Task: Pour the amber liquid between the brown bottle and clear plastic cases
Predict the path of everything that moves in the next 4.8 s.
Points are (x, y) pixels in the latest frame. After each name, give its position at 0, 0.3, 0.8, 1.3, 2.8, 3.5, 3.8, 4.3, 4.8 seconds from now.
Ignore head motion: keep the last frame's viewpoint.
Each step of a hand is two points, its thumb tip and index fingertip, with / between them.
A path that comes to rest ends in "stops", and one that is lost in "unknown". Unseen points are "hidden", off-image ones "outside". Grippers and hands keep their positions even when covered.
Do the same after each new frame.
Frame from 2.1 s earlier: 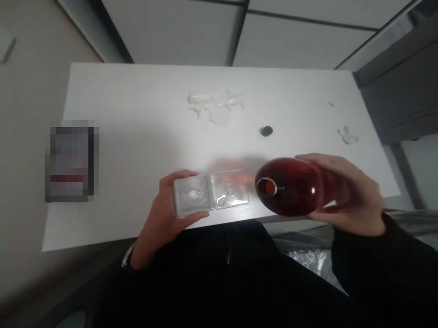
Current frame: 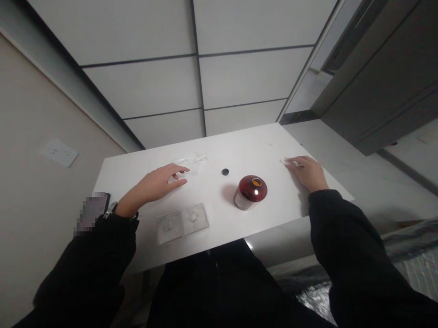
brown bottle: (250, 192) (250, 192) (250, 192) (250, 192) (251, 196) (250, 197) (231, 204) (219, 212) (218, 208)
crumpled white tissue: (290, 163) (286, 195) (204, 214) (258, 228) (282, 174) (282, 174) (282, 174) (282, 174) hidden
left hand: (187, 180)/(188, 172) (186, 220)/(185, 198) (198, 234)/(192, 202) (192, 238)/(187, 206) (233, 159)/(229, 168) (218, 159)/(223, 152) (160, 247)/(153, 207) (178, 244)/(158, 210) (179, 246)/(159, 209)
right hand: (288, 162)/(288, 162) (286, 202)/(290, 196) (207, 223)/(200, 219) (262, 236)/(257, 231) (241, 209)/(254, 183) (238, 212)/(255, 186) (232, 221)/(238, 192) (232, 213)/(220, 194) (233, 207)/(217, 193)

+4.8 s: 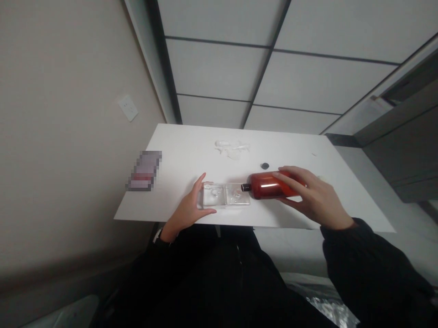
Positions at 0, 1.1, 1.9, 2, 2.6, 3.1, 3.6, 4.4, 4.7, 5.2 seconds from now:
brown bottle: (271, 186) (271, 184) (271, 183) (271, 182) (270, 183) (269, 182) (264, 182) (247, 183) (246, 183) (274, 189)
right hand: (280, 191)/(272, 173) (281, 189)/(268, 172) (282, 187)/(266, 170) (282, 187)/(265, 170) (284, 185)/(266, 170) (283, 185)/(262, 171) (276, 178)/(255, 171) (231, 194)/(229, 175) (231, 187)/(233, 178) (272, 204)/(277, 178)

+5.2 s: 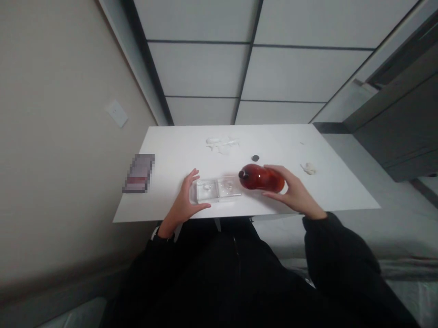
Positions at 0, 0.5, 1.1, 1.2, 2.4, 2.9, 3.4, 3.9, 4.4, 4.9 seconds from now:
brown bottle: (261, 179) (265, 184) (264, 182) (261, 182) (249, 157) stops
black bottle cap: (255, 158) (255, 158) (255, 158) (255, 158) (270, 135) (254, 146) stops
clear square plastic container: (207, 190) (209, 188) (209, 164) (209, 164) (206, 167) stops
clear square plastic container: (229, 187) (238, 187) (233, 164) (231, 163) (225, 166) stops
left hand: (211, 206)/(196, 170) (222, 201)/(227, 165) (219, 175)/(222, 141) (221, 173)/(223, 140) (194, 146)/(198, 141) (197, 148)/(200, 142) stops
right hand: (262, 192)/(264, 168) (259, 195)/(270, 176) (259, 195)/(268, 177) (257, 193)/(266, 175) (271, 137)/(269, 131) (251, 147)/(251, 143) (247, 151)/(253, 145) (253, 145)/(253, 145) (248, 144)/(250, 144) (258, 143)/(247, 144)

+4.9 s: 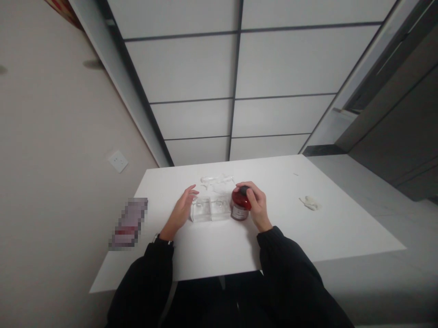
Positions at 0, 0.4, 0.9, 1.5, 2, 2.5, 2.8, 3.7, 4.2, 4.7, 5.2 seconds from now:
white pump head with tube: (227, 179) (227, 179) (227, 179) (230, 175) (226, 164) (218, 196) stops
left hand: (192, 193)/(196, 187) (192, 193)/(196, 187) (188, 193)/(194, 186) (238, 178)/(237, 173) (230, 163)/(232, 157) (223, 203)/(225, 196) (224, 210)/(226, 197) (223, 217)/(217, 185) (225, 216)/(220, 180) (224, 215)/(223, 194) (224, 216)/(220, 199)
right hand: (247, 189)/(237, 188) (236, 193)/(238, 186) (241, 190)/(239, 192) (243, 193)/(239, 187) (245, 193)/(239, 188) stops

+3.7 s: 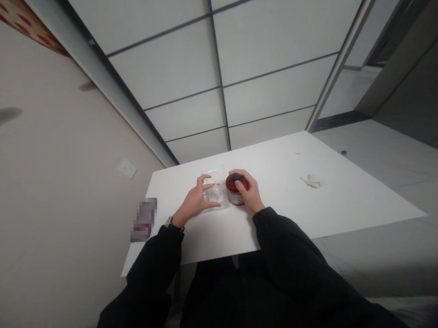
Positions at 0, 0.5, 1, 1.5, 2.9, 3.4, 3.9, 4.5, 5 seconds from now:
left hand: (221, 206)/(212, 177) (222, 205)/(213, 173) (222, 204)/(219, 185) (222, 205)/(216, 190) (219, 208)/(204, 175) stops
right hand: (235, 180)/(231, 176) (236, 180)/(231, 176) (235, 180)/(231, 176) (236, 180)/(231, 176) (215, 198)/(209, 191) (220, 196)/(214, 191) (220, 195)/(208, 190) (216, 199)/(212, 190) (217, 198)/(217, 190)

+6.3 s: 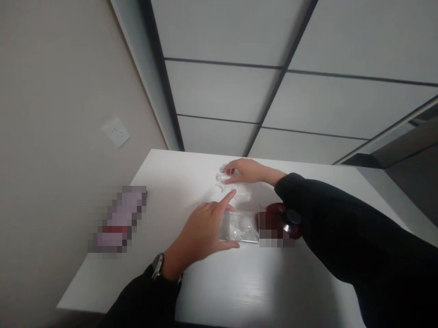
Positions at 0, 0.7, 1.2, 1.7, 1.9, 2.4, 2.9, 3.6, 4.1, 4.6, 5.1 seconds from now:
clear square plastic container: (229, 227) (226, 227) (214, 225) (215, 226) (216, 226) (215, 226) (214, 227) stops
white pump head with tube: (225, 173) (241, 162) (224, 219) (214, 215) (214, 213) (215, 218) (212, 218) (210, 219) (209, 223) stops
left hand: (238, 248)/(236, 191) (239, 254)/(238, 195) (225, 248)/(216, 199) (224, 246)/(215, 207) (225, 247)/(217, 209) (225, 245)/(218, 207) (226, 247)/(218, 203) unknown
right hand: (225, 184)/(223, 175) (238, 170)/(236, 160) (224, 234)/(212, 215) (210, 227)/(204, 211) (211, 225)/(205, 210) (219, 227)/(207, 221) (216, 228)/(211, 214) (212, 231)/(214, 213) (208, 231)/(211, 214) stops

